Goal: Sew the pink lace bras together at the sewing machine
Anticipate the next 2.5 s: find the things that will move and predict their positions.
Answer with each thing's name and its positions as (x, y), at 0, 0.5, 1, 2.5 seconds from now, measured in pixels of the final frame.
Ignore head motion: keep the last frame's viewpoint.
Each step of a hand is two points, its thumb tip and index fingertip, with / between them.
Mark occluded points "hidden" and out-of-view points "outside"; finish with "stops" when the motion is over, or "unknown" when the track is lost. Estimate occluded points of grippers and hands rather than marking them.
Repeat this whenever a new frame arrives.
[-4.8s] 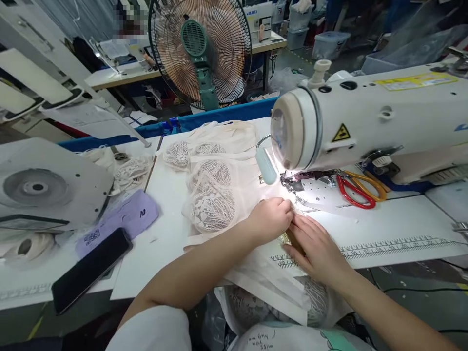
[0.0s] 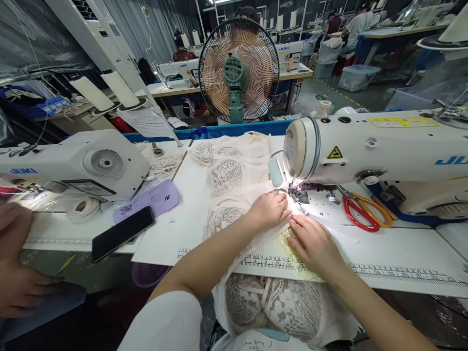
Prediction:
pale pink lace bra: (235, 200) (236, 196) (239, 192) (239, 183)
left hand: (291, 211)/(287, 203) (291, 208)/(286, 200) (291, 219)/(290, 216) (241, 220)/(236, 200)
right hand: (290, 237)/(288, 224) (289, 236)/(288, 222) (291, 232)/(289, 218) (295, 238)/(295, 234)

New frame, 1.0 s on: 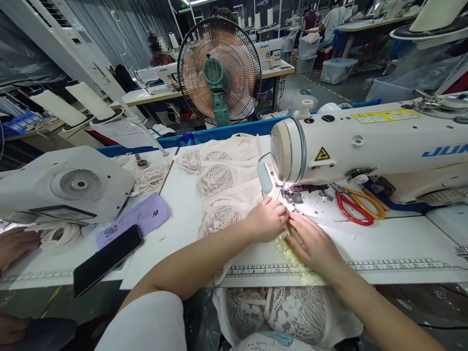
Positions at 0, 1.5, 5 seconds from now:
pale pink lace bra: (230, 202) (239, 183) (225, 170)
pale pink lace bra: (272, 312) (272, 312) (216, 241)
left hand: (287, 224)/(285, 219) (236, 230)/(229, 209) (196, 234)/(203, 226)
right hand: (288, 237)/(284, 222) (293, 244)/(293, 238) unknown

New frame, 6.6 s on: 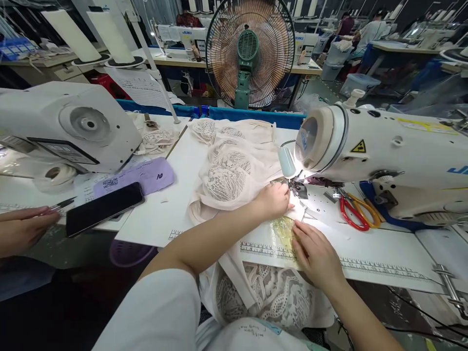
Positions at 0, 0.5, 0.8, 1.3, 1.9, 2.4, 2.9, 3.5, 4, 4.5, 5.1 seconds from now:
pale pink lace bra: (234, 200) (233, 200) (233, 201) (232, 198) (231, 199) (231, 195) (233, 191) (235, 191) (231, 197) (245, 205) (235, 185)
left hand: (293, 207)/(284, 198) (291, 207)/(286, 196) (292, 206)/(286, 196) (288, 202)/(286, 193) (276, 213)/(281, 212) (281, 206)/(285, 206) (278, 193)/(280, 194) (274, 189)/(276, 187) (208, 184)/(214, 179) (216, 180)/(217, 184) (286, 179)/(281, 179)
right hand: (294, 241)/(288, 229) (292, 238)/(291, 223) (287, 245)/(284, 227) (285, 244)/(281, 225) (284, 241)/(281, 222) (284, 240)/(282, 220) (285, 240)/(282, 223) (285, 241)/(282, 225) (232, 254)/(231, 240) (296, 235)/(297, 240) (273, 224)/(268, 213)

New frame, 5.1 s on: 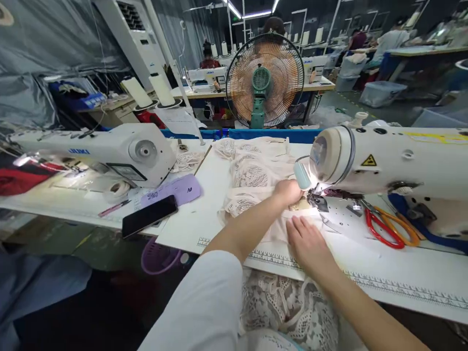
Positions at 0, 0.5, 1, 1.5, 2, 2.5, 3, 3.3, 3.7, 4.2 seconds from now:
pale pink lace bra: (256, 195) (256, 195) (258, 193) (258, 191) (260, 190) (260, 189) (261, 187) (261, 186) (259, 185) (258, 182)
left hand: (305, 189)/(300, 189) (307, 221)/(309, 214) (311, 217)/(308, 207) (314, 223)/(307, 208) (315, 218)/(309, 204) (314, 217)/(305, 207) (312, 211)/(302, 204) (313, 217)/(304, 215) (309, 212)/(305, 214) (300, 202)/(297, 207)
right hand: (295, 233)/(289, 223) (299, 235)/(295, 234) (314, 234)/(307, 228) (315, 234)/(309, 229) (315, 233)/(310, 228) (316, 231)/(311, 228) (317, 230)/(311, 224) (315, 230)/(310, 223) (311, 233)/(309, 221) (314, 231)/(308, 221)

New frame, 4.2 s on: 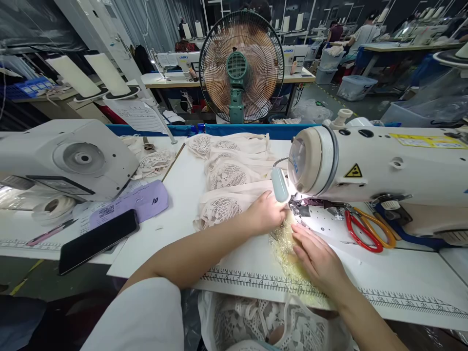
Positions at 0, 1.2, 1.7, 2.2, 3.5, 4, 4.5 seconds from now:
pale pink lace bra: (233, 194) (238, 163) stops
pale pink lace bra: (267, 322) (282, 342) outside (309, 311) (227, 215) (221, 219) (222, 218)
left hand: (280, 213)/(277, 218) outside/(240, 349) outside outside/(270, 297) (290, 243)/(283, 230) (256, 267)/(264, 248) (284, 255)/(285, 234)
right hand: (295, 247)/(289, 235) outside unknown

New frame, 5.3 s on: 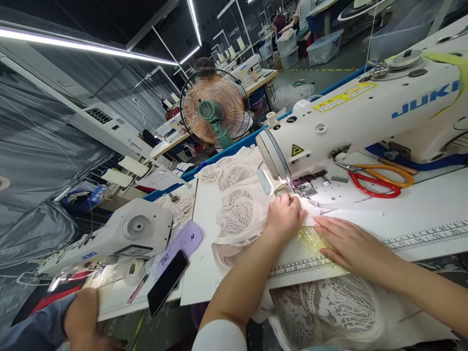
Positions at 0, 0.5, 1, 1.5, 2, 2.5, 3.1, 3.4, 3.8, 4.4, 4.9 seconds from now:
pale pink lace bra: (245, 224) (246, 221) (248, 222) (250, 221) (251, 223) (249, 222) (248, 220) (248, 221) (246, 219) (250, 229) (251, 233)
left hand: (304, 212)/(296, 201) (304, 211)/(296, 200) (304, 209)/(295, 202) (302, 215)/(302, 217) (294, 221)/(304, 214) (287, 217)/(302, 214) (284, 214)/(300, 212) (283, 213)/(300, 211) (280, 206)/(295, 206) (272, 212)/(275, 211) (229, 226)/(232, 215)
right hand: (320, 247)/(312, 231) (322, 254)/(312, 234) (321, 254)/(308, 232) (312, 248)/(302, 226) (316, 245)/(305, 229) (319, 243)/(310, 231) (319, 242)/(311, 231) (319, 242)/(311, 231) (318, 241)/(309, 232) (282, 289)/(274, 273) (287, 301)/(285, 292)

